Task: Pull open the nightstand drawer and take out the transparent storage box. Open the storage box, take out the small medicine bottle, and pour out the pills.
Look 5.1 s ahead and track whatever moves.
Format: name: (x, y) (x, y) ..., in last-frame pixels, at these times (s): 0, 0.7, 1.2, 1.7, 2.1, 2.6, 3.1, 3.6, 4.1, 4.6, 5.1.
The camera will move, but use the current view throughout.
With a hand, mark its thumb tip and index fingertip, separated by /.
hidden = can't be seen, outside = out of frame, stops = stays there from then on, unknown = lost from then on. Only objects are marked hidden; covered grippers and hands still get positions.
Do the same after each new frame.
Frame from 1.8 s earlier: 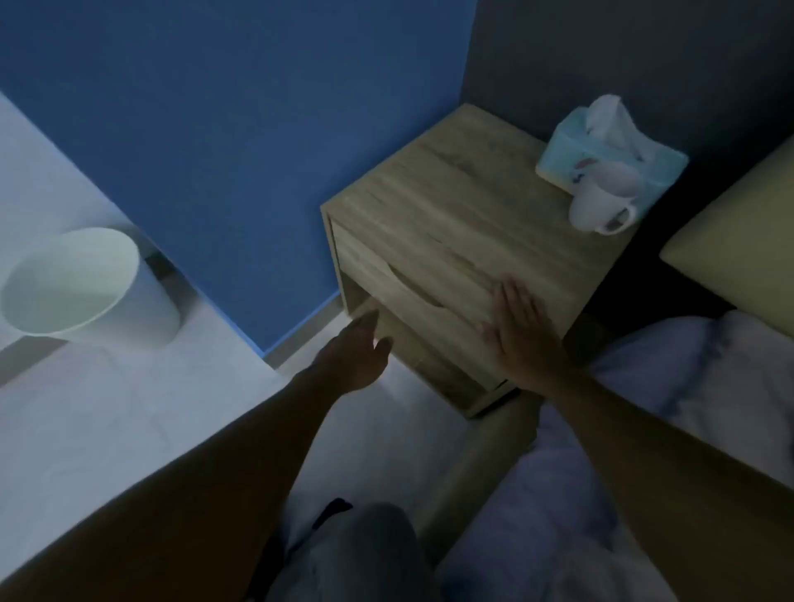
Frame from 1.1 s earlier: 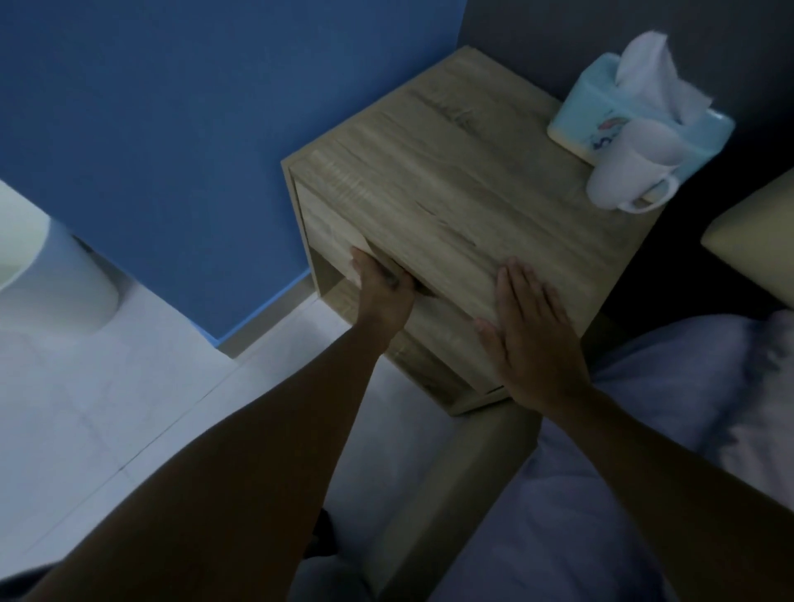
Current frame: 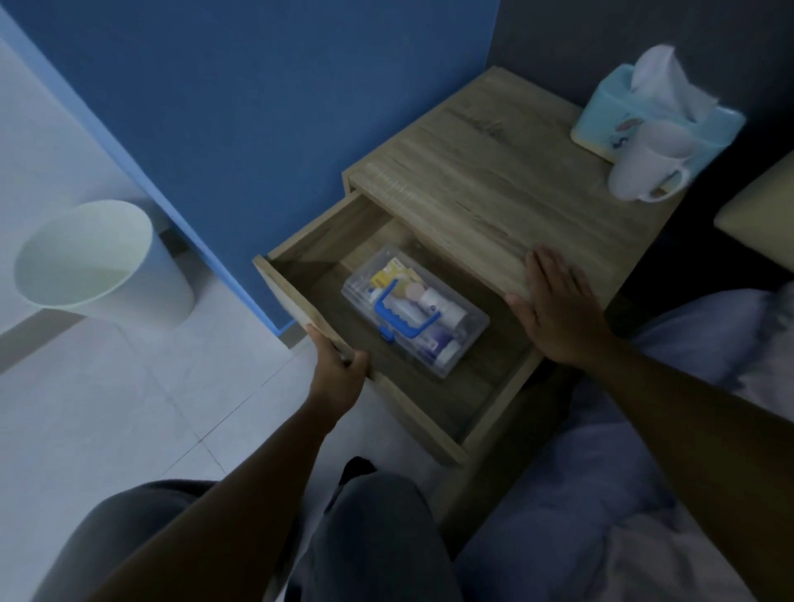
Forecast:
transparent storage box with blue handle: (414, 310) (416, 309) (413, 309) (398, 195) (415, 142) (415, 118) (422, 119) (418, 126) (420, 123) (423, 134) (412, 129)
left hand: (370, 348)/(317, 314) (375, 296)/(348, 255) (368, 278)/(359, 270) (323, 138)/(302, 134) (361, 100)/(346, 108) (358, 113)/(338, 98) (402, 155)/(393, 172) (388, 183)/(381, 163) (389, 187)/(382, 129) (380, 199)/(388, 135) (381, 197)/(390, 135)
right hand: (512, 294)/(532, 257) (467, 323)/(481, 313) (468, 327)/(490, 312) (485, 193)/(506, 198) (485, 144)/(502, 156) (481, 133)/(515, 117) (451, 174)/(482, 126) (439, 199)/(480, 133) (490, 95)/(504, 62) (518, 125)/(578, 63) (460, 100)/(447, 68)

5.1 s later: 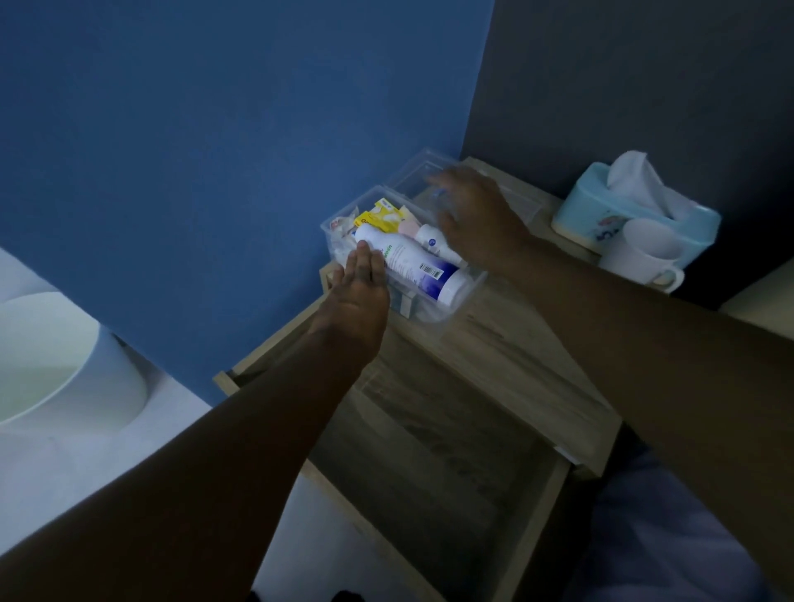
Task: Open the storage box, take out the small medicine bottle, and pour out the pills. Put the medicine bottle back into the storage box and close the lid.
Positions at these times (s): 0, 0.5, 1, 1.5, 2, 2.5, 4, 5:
small clear pill bottle: hidden hidden (423, 225) (477, 247) (517, 290) (485, 317) (548, 322) (543, 329)
round pink bottle cap: (408, 227) (403, 228) (421, 214) (491, 235) (566, 295) (515, 318) (593, 354) (591, 355)
left hand: (364, 307)/(373, 242) (364, 309)/(371, 245) (365, 310)/(371, 244) (457, 243)/(501, 251) (494, 270)/(554, 294) (470, 315)/(510, 318) (562, 323)/(558, 310) (522, 368)/(506, 330)
right hand: (447, 209)/(431, 176) (403, 230)/(395, 222) (418, 220)/(414, 206) (490, 241)/(479, 215) (567, 296)/(526, 243) (490, 357)/(472, 255) (589, 354)/(594, 369) (618, 363)/(636, 337)

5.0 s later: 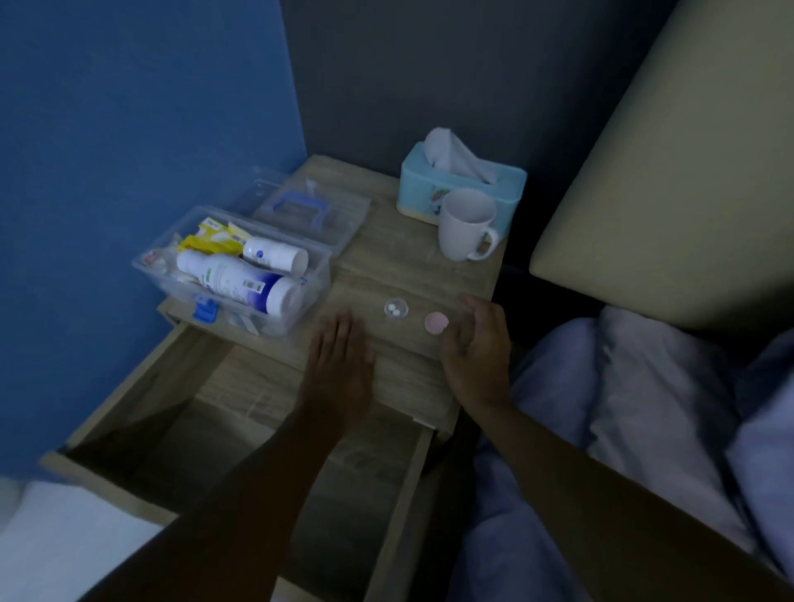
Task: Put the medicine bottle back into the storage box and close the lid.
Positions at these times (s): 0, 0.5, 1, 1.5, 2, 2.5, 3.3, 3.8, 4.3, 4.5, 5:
white mug: (466, 225) (466, 225) (461, 228) (437, 249) (436, 261) (431, 263) (418, 267) stops
left hand: (373, 353)/(357, 319) (375, 355)/(358, 314) (374, 355)/(356, 316) (375, 354)/(358, 315) (375, 355)/(358, 315) (364, 365)/(353, 317) (213, 327)/(192, 278) (213, 331)/(189, 277) (198, 354)/(161, 301) (191, 332)/(142, 267) (198, 325)/(150, 271)
right hand: (452, 325)/(463, 298) (447, 222)/(493, 180) (436, 229)/(477, 193) (418, 257)/(445, 212) (415, 269)/(449, 217) (403, 262)/(450, 181) (321, 214)/(331, 237) (286, 170)/(321, 162) (265, 307)/(258, 269) (266, 310)/(262, 269) (267, 313)/(263, 268)

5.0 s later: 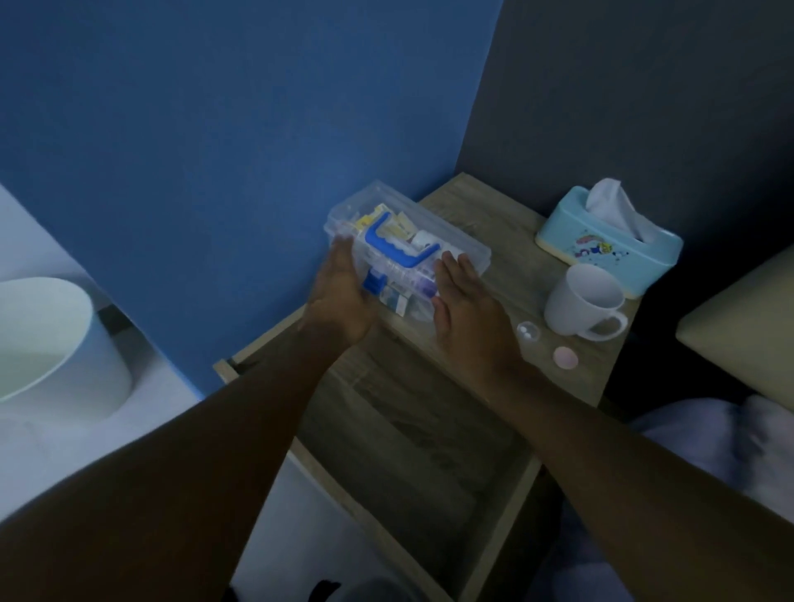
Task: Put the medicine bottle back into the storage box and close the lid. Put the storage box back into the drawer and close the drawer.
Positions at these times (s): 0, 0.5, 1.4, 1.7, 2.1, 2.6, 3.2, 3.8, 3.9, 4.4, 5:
transparent storage box with blue handle: (406, 252) (406, 250) (408, 248) (408, 247) (409, 250) (404, 294) (382, 417) stops
left hand: (370, 292)/(347, 237) (384, 287)/(366, 269) (398, 311)/(373, 268) (361, 279)/(346, 238) (360, 210)/(335, 217) (352, 254)/(323, 253) (331, 378)/(320, 375) (342, 390)/(319, 357) (342, 397)/(321, 354) (325, 442)/(284, 385) (334, 458)/(289, 428)
right hand: (436, 300)/(442, 260) (437, 300)/(444, 268) (437, 301)/(443, 265) (438, 284)/(440, 261) (471, 246)/(479, 264) (475, 305)/(473, 314) (446, 436)/(444, 433) (440, 439)/(457, 422) (442, 439)/(458, 425) (493, 445)/(486, 414) (541, 435)/(552, 398)

